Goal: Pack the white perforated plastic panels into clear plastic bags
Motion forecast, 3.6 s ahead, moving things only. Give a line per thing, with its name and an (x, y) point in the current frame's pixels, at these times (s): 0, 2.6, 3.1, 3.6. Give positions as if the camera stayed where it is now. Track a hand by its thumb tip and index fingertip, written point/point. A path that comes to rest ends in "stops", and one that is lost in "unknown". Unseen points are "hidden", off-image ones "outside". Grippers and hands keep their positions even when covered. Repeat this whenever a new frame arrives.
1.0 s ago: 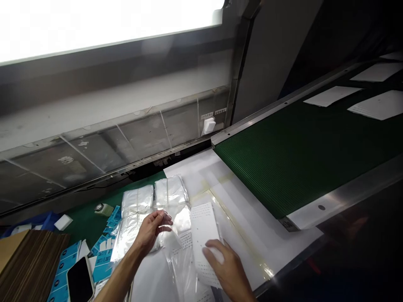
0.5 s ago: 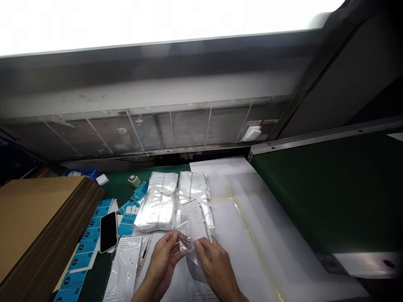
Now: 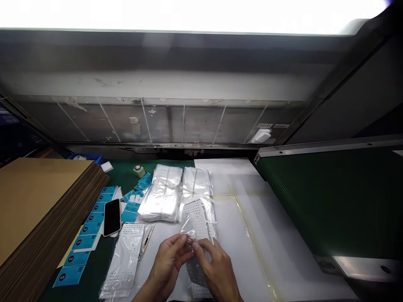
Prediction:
stack of white perforated panels: (198, 237) (142, 301) outside (180, 259)
clear plastic bag: (189, 233) (150, 283) outside (176, 259)
left hand: (187, 235)/(190, 237) outside/(124, 285) unknown
right hand: (197, 244)/(194, 248) outside/(177, 295) (166, 275)/(153, 301) (194, 260)/(198, 234)

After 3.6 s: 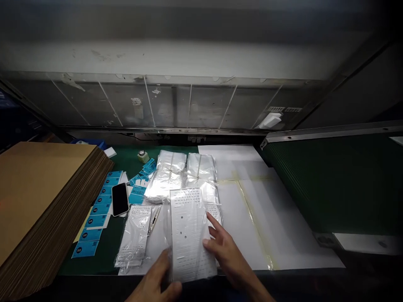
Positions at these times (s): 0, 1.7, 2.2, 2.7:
stack of white perforated panels: (191, 235) hidden hidden outside
clear plastic bag: (188, 235) hidden hidden outside

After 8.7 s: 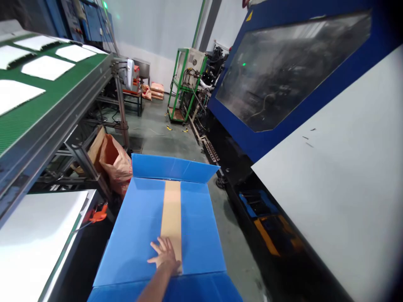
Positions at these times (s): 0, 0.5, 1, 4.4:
blue corrugated plastic box: (167, 231) (170, 218) (174, 217) (147, 251)
left hand: (174, 258)/(168, 241) (180, 248)/(178, 229) (176, 247)/(169, 231) (148, 242)/(146, 241)

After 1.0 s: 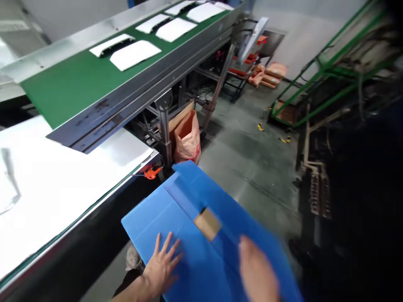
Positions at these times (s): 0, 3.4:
blue corrugated plastic box: (201, 243) (154, 250)
left hand: (182, 280)/(188, 251) (158, 244)/(160, 237)

